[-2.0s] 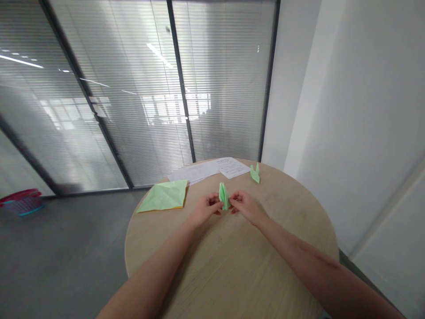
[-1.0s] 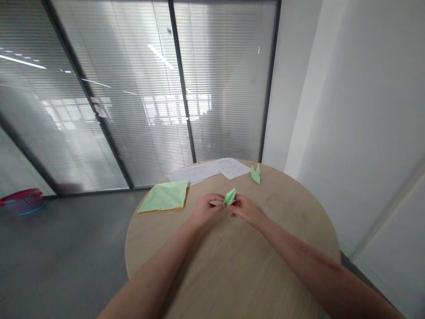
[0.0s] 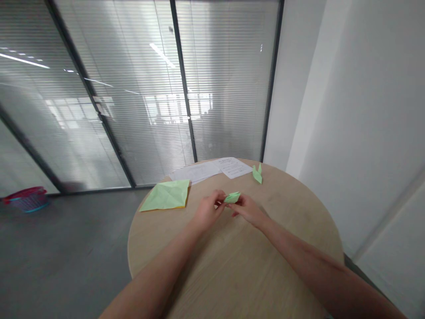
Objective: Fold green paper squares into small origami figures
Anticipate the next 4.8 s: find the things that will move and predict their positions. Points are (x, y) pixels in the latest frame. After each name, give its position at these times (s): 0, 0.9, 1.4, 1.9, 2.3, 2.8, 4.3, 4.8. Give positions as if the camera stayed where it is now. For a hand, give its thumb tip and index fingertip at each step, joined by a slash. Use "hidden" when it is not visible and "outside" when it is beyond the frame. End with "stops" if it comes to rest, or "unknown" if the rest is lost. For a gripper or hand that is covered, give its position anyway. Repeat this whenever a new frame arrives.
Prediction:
green origami crane: (232, 198) (226, 195) (227, 193) (227, 195) (227, 199) (226, 198) (223, 196) (225, 200)
left hand: (226, 203)/(228, 197) (226, 200)/(222, 188) (227, 202)/(224, 189) (224, 200)/(226, 200) (225, 200)/(227, 200) (224, 199)/(222, 200) (228, 203)/(227, 198) (224, 202)/(226, 197)
right hand: (228, 205)/(226, 201) (228, 203)/(234, 199) (229, 201)/(233, 196) (230, 201)/(230, 201) (231, 201)/(228, 202) (231, 200)/(233, 198) (228, 202)/(224, 200) (229, 202)/(231, 198)

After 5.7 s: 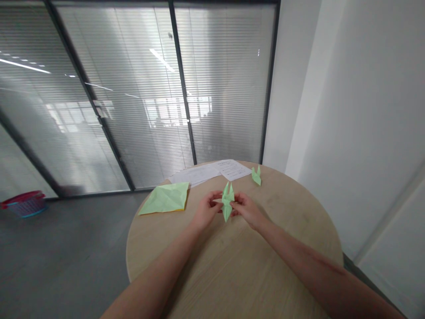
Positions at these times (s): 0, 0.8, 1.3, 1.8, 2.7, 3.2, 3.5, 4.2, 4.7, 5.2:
green origami crane: (227, 202) (227, 203) (226, 203) (226, 203) (226, 209) (228, 212) (229, 212) (227, 219) (229, 214) (227, 220)
left hand: (224, 204)/(224, 193) (224, 201)/(225, 203) (224, 203)/(222, 207) (225, 203)/(224, 206) (221, 199)/(221, 199) (223, 199)/(220, 200) (225, 200)/(221, 194) (221, 198)/(220, 203) (214, 192)/(215, 194) (225, 201)/(222, 207)
right hand: (230, 204)/(230, 201) (233, 206)/(227, 206) (231, 200)/(230, 196) (229, 203)/(228, 207) (226, 211)/(227, 212) (225, 208)/(225, 211) (225, 207)/(226, 211) (222, 213)/(223, 217) (224, 211)/(227, 216) (221, 217)/(224, 222)

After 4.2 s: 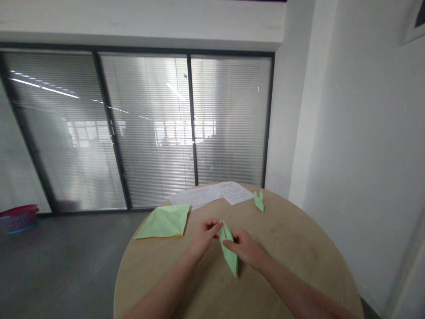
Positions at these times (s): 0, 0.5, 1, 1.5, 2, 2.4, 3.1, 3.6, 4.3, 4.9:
green origami crane: (230, 249) (232, 243) (230, 251) (232, 243) (235, 246) (234, 248) (232, 245) (231, 245) (234, 229) (226, 232)
left hand: (224, 224)/(223, 230) (217, 218)/(218, 220) (228, 229)/(225, 234) (220, 219)/(221, 219) (225, 227)/(226, 224) (224, 231)/(225, 229) (224, 226)/(224, 226) (224, 223)/(222, 223) (230, 230)/(228, 239) (227, 227)/(226, 235)
right hand: (224, 242)/(226, 247) (227, 239)/(230, 245) (224, 247)/(226, 253) (228, 237)/(229, 244) (228, 241)/(229, 247) (228, 244)/(229, 249) (227, 239)/(229, 245) (228, 238)/(232, 246) (234, 227)/(241, 238) (233, 230)/(229, 220)

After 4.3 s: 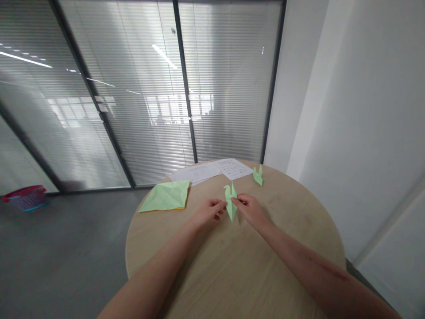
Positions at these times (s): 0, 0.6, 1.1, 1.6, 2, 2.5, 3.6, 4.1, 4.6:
green origami crane: (231, 201) (224, 204) (229, 202) (231, 203) (231, 202) (232, 202) (225, 195) (231, 203) (264, 183)
left hand: (227, 202)/(226, 210) (225, 200)/(223, 207) (227, 201)/(224, 208) (230, 207)/(227, 214) (230, 207)/(227, 214) (230, 207)/(227, 214) (224, 200)/(223, 206) (226, 202)/(225, 210) (233, 218)/(234, 213)
right hand: (232, 199)/(238, 208) (231, 202)/(227, 193) (231, 201)/(231, 204) (233, 198)/(234, 204) (235, 197)/(235, 202) (235, 196)/(236, 200) (244, 188)/(241, 194) (237, 196)/(238, 198) (268, 178)/(269, 177)

